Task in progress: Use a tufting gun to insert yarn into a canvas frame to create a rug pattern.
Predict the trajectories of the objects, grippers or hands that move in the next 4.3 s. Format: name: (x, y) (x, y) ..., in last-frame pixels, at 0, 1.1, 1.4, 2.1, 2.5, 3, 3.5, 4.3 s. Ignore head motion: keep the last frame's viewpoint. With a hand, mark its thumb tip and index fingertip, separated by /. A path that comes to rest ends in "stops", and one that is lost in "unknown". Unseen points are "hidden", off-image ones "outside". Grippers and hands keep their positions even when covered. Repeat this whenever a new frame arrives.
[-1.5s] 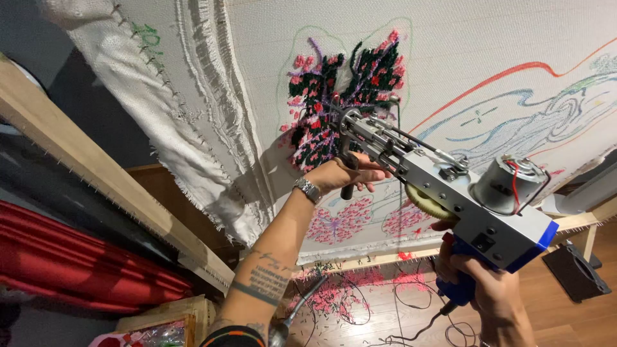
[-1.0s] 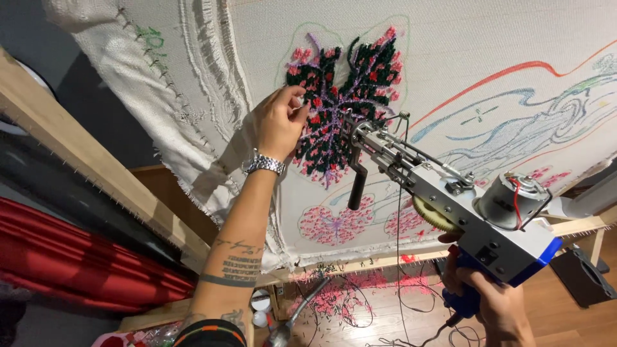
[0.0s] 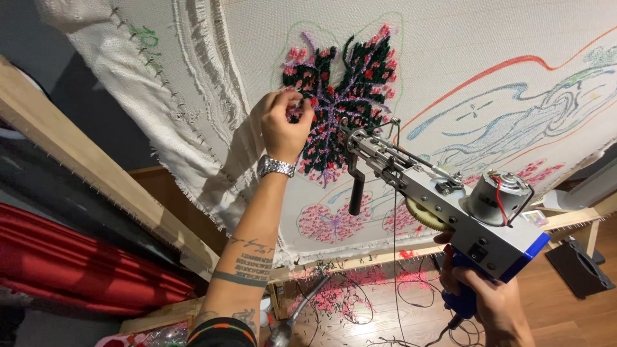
left hand: (304, 101)/(300, 101) (308, 104)/(303, 102) (297, 113)/(294, 111) (307, 114)/(299, 108) (299, 118)/(296, 119) (314, 114)/(312, 109) (319, 119)/(313, 116) (304, 134)/(309, 136)

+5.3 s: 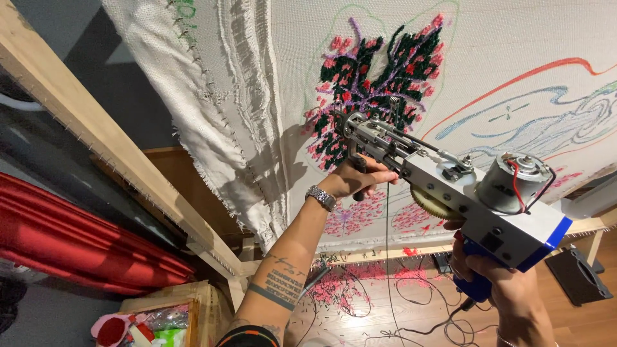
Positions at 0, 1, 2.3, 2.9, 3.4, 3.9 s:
silver and blue tufting gun: (460, 195) (431, 176) (391, 171) (413, 171) (469, 187) (443, 177)
left hand: (394, 175)/(395, 181) (376, 160)/(376, 163) (327, 130)/(332, 133) (356, 141)/(349, 137) (396, 163)/(397, 170) (388, 167)/(388, 170)
right hand: (469, 266)/(458, 230) (434, 242)/(430, 213) (390, 222)/(388, 212) (411, 228)/(410, 209) (470, 256)/(457, 226) (449, 245)/(442, 222)

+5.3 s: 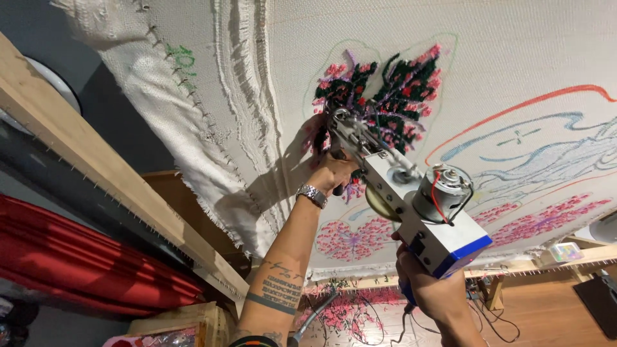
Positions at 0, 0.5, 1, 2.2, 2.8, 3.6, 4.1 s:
silver and blue tufting gun: (403, 195) (422, 194) (473, 218) (411, 192) (410, 196) (440, 201) (482, 217)
left hand: (357, 163)/(354, 170) (369, 165)/(365, 168) (402, 193)/(402, 199) (367, 177)/(359, 182) (365, 171)/(357, 177) (376, 176)/(384, 172) (404, 192)/(408, 194)
right hand: (401, 256)/(400, 239) (422, 265)/(418, 237) (477, 297)/(466, 257) (422, 268)/(417, 237) (413, 263)/(410, 241) (444, 274)/(441, 243) (491, 296)/(485, 269)

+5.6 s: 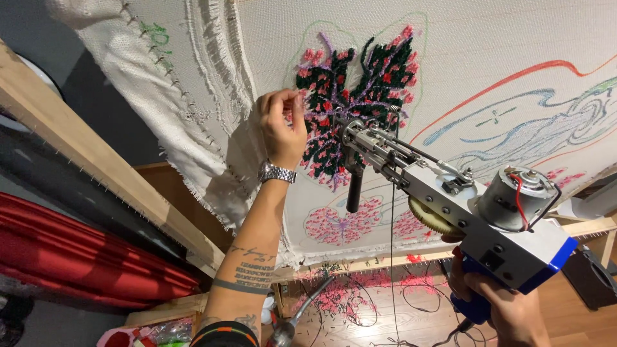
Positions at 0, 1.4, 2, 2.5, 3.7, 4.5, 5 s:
silver and blue tufting gun: (461, 210) (457, 204) (450, 199) (440, 196) (382, 176) (386, 180) (453, 194)
left hand: (299, 97)/(298, 95) (322, 112)/(316, 103) (314, 119)/(312, 115) (345, 167)/(346, 159) (330, 143)/(336, 159) (332, 141)/(338, 157) (381, 172)/(381, 168)
right hand: (464, 280)/(460, 252) (467, 276)/(457, 242) (459, 270)/(450, 237) (447, 266)/(440, 233) (388, 232)/(388, 218) (389, 243)/(389, 232) (455, 261)/(446, 232)

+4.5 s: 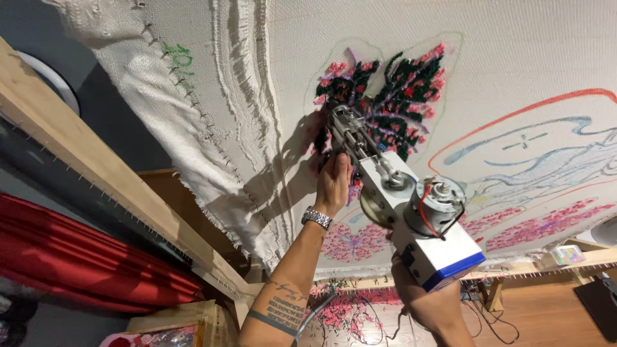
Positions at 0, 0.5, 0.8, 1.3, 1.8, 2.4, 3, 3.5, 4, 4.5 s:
silver and blue tufting gun: (396, 199) (467, 220) (476, 230) (446, 232) (361, 248) (342, 265) (346, 278) (345, 278) (345, 283) (346, 287)
left hand: (343, 154)/(348, 170) (392, 189)/(391, 185) (396, 205)/(395, 207) (361, 207)/(359, 208) (298, 243)/(300, 250) (282, 256)/(293, 260) (285, 262)/(290, 265) (282, 262)/(291, 267) (283, 266)/(288, 267) (284, 267)/(287, 271)
right hand: (397, 266)/(397, 254) (466, 293)/(457, 261) (480, 304)/(475, 271) (490, 296)/(463, 268) (360, 154)/(357, 149) (342, 132)/(348, 129) (339, 136)/(343, 130) (343, 136)/(347, 127) (346, 145)/(350, 142) (342, 140)/(349, 134)

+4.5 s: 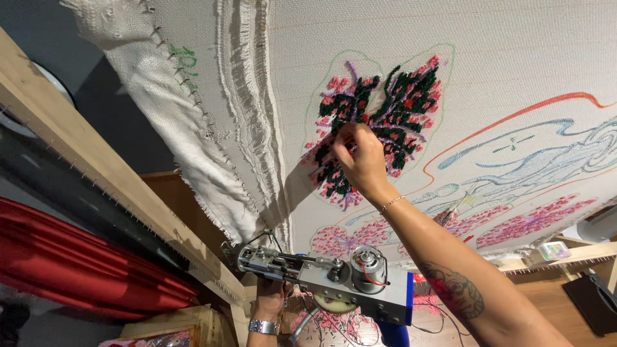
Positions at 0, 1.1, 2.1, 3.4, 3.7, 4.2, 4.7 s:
silver and blue tufting gun: (343, 286) (338, 285) (342, 287) (344, 290) (344, 289) (341, 287) (360, 271)
left hand: (281, 268)/(284, 272) (281, 269)/(285, 271) (281, 267)/(283, 268) (280, 269)/(283, 275) (280, 270)/(283, 276) (284, 268)/(284, 271) (303, 263)/(307, 270)
right hand: (337, 140)/(344, 133) (327, 140)/(337, 143) (328, 159)/(336, 163) (328, 153)/(332, 151) (334, 146)/(337, 145) (365, 184)/(366, 178) (410, 250)/(400, 244)

